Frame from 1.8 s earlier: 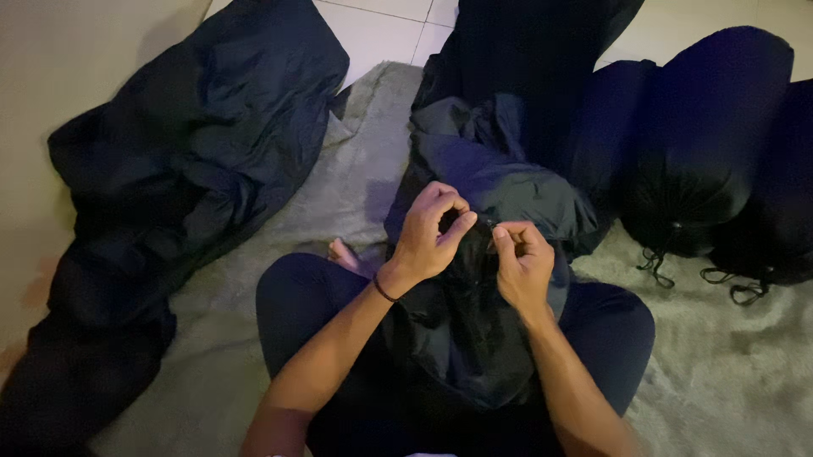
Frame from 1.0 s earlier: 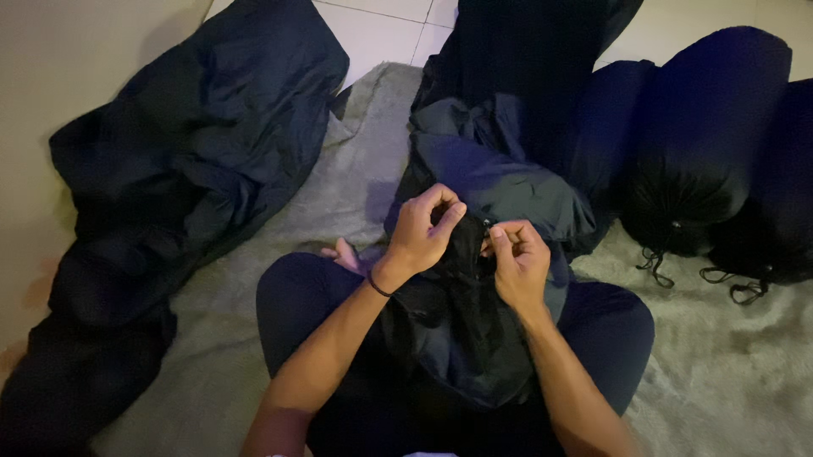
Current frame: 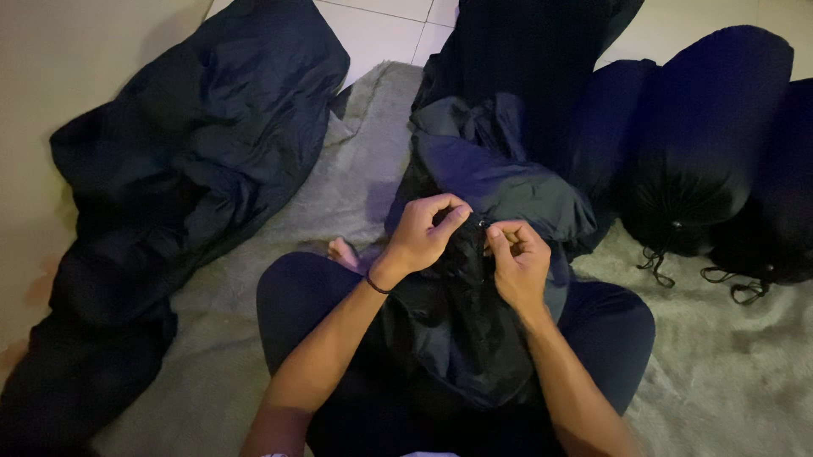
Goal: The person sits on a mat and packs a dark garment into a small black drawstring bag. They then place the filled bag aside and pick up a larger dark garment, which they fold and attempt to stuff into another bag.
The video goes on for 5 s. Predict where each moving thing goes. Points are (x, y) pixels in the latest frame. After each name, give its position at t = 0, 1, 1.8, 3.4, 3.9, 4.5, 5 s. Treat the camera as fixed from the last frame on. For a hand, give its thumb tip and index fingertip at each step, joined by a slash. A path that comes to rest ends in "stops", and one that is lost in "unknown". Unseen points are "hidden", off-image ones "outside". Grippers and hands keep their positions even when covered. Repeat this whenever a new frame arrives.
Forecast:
large dark navy zippered sleeping bag: (489, 184) (483, 185) (456, 201) (279, 32) (369, 112) (429, 120) (452, 127)
left hand: (469, 208)/(472, 223) (393, 165)/(394, 177) (133, 213)/(161, 210) outside/(53, 244) (22, 249)/(76, 232) (472, 296)/(462, 295) (478, 249)/(473, 254)
right hand: (496, 232)/(491, 236) (521, 226)/(519, 232) (635, 204)/(630, 211) unknown

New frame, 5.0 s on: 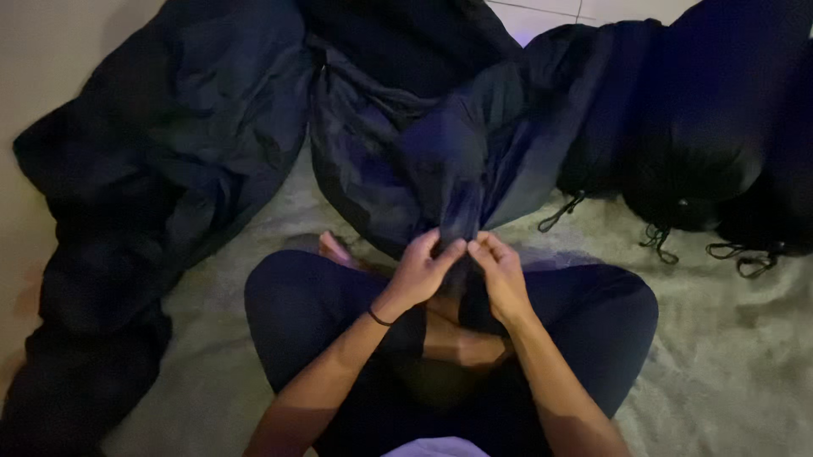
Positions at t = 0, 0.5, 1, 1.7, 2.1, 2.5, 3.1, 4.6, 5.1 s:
large dark navy zippered sleeping bag: (432, 114) (425, 131) (420, 132) (422, 134) (407, 145) (397, 143) (414, 141) stops
left hand: (465, 245)/(462, 250) (428, 228)/(419, 268) (433, 238)/(416, 251) (429, 233)/(423, 253) (437, 239)/(426, 258) (437, 243)/(417, 249) (429, 228)/(417, 260) (435, 233)/(419, 255) (436, 242)/(415, 265)
right hand: (470, 248)/(468, 250) (466, 267)/(471, 284) (449, 284)/(457, 304) (438, 289)/(458, 309) (453, 263)/(450, 289) (436, 272)/(447, 299) (452, 261)/(442, 269) (445, 264)/(445, 285) (450, 260)/(439, 290)

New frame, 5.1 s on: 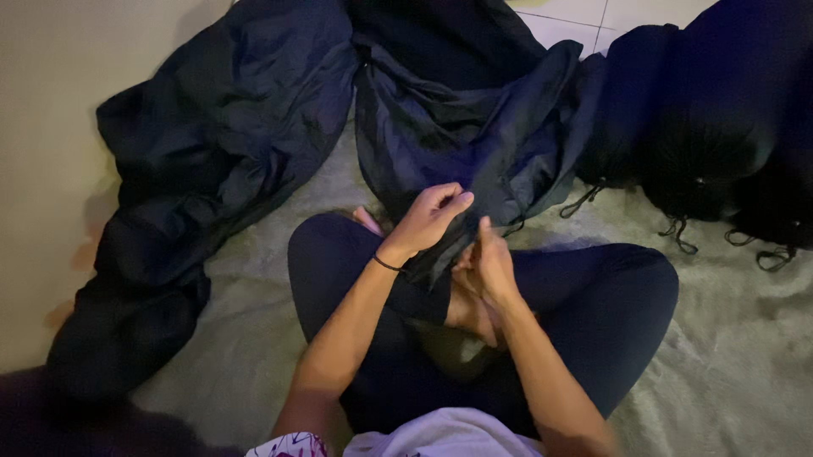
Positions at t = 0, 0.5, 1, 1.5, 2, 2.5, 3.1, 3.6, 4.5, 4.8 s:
left hand: (473, 196)/(452, 218) (456, 195)/(433, 204) (455, 193)/(439, 200) (465, 195)/(456, 211) (443, 190)/(431, 201) (445, 184)/(436, 190) (458, 194)/(431, 190) (438, 179)/(435, 188) (434, 177)/(417, 165) (462, 196)/(458, 205)
right hand: (481, 224)/(469, 253) (475, 227)/(479, 255) (443, 253)/(459, 279) (479, 223)/(470, 253) (482, 225)/(485, 254) (460, 240)/(469, 273) (452, 247)/(462, 283) (456, 240)/(464, 272) (471, 237)/(476, 253) (464, 241)/(470, 262)

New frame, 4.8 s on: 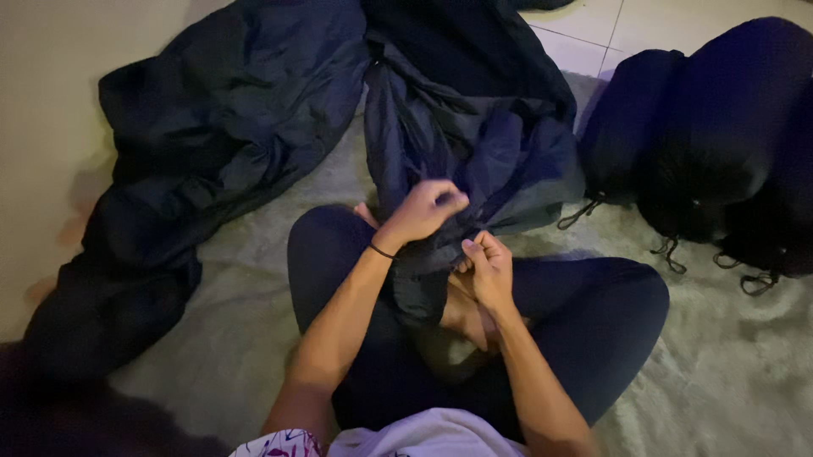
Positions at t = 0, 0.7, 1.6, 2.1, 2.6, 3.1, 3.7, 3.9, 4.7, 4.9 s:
left hand: (469, 198)/(464, 206) (464, 214)/(450, 213) (477, 201)/(458, 223) (448, 174)/(438, 191) (485, 224)/(463, 238) (460, 188)/(445, 209) (492, 221)/(472, 234) (480, 201)/(465, 216) (458, 187)/(452, 195) (450, 183)/(444, 191)
right hand: (466, 243)/(471, 265) (498, 219)/(483, 235) (481, 236)/(480, 252) (473, 239)/(479, 266) (486, 235)/(486, 257) (472, 234)/(479, 266) (497, 219)/(479, 236) (506, 223)/(495, 245) (472, 237)/(474, 268) (471, 237)/(472, 268)

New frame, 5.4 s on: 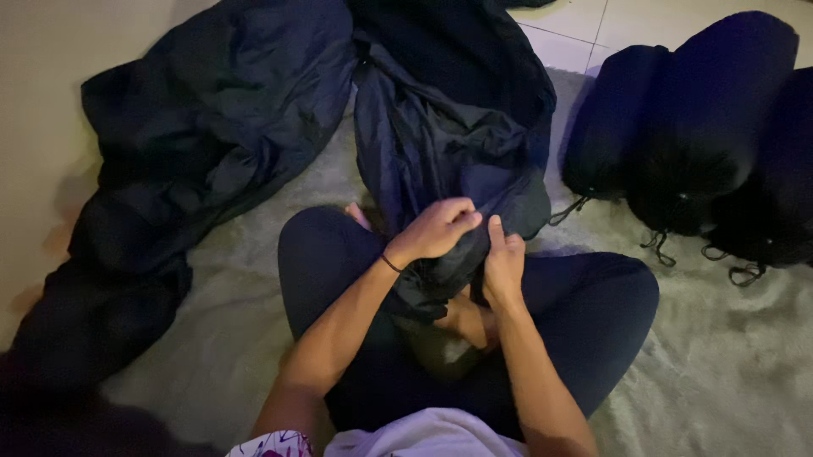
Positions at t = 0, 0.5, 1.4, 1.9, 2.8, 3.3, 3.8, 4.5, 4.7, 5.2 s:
left hand: (479, 223)/(467, 231) (469, 202)/(450, 213) (454, 184)/(434, 208) (475, 205)/(454, 228) (449, 180)/(433, 203) (471, 197)/(463, 214) (456, 188)/(444, 207) (440, 176)/(433, 193) (435, 167)/(434, 184) (460, 189)/(451, 205)
right hand: (496, 225)/(488, 251) (483, 230)/(486, 264) (468, 233)/(472, 266) (492, 228)/(486, 245) (476, 230)/(474, 264) (489, 225)/(483, 246) (482, 232)/(480, 258) (462, 235)/(462, 262) (473, 233)/(473, 260) (488, 228)/(484, 256)

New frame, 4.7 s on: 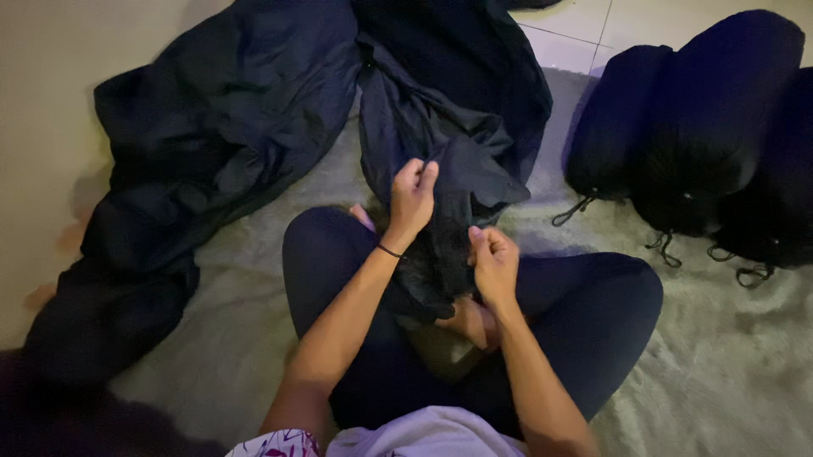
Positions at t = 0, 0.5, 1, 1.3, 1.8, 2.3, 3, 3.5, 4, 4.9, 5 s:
left hand: (436, 167)/(435, 184) (461, 189)/(452, 204) (457, 182)/(443, 192) (474, 192)/(465, 205) (465, 188)/(457, 202) (475, 199)/(465, 212) (461, 184)/(444, 214) (482, 204)/(475, 221) (483, 199)/(483, 215) (463, 187)/(458, 207) (447, 175)/(441, 198)
right hand: (474, 232)/(474, 259) (489, 227)/(485, 255) (482, 232)/(479, 259) (479, 232)/(475, 257) (488, 225)/(485, 250) (486, 228)/(489, 255) (469, 233)/(479, 260) (504, 222)/(503, 252) (479, 232)/(478, 257) (515, 222)/(505, 245) (512, 225)/(504, 243)

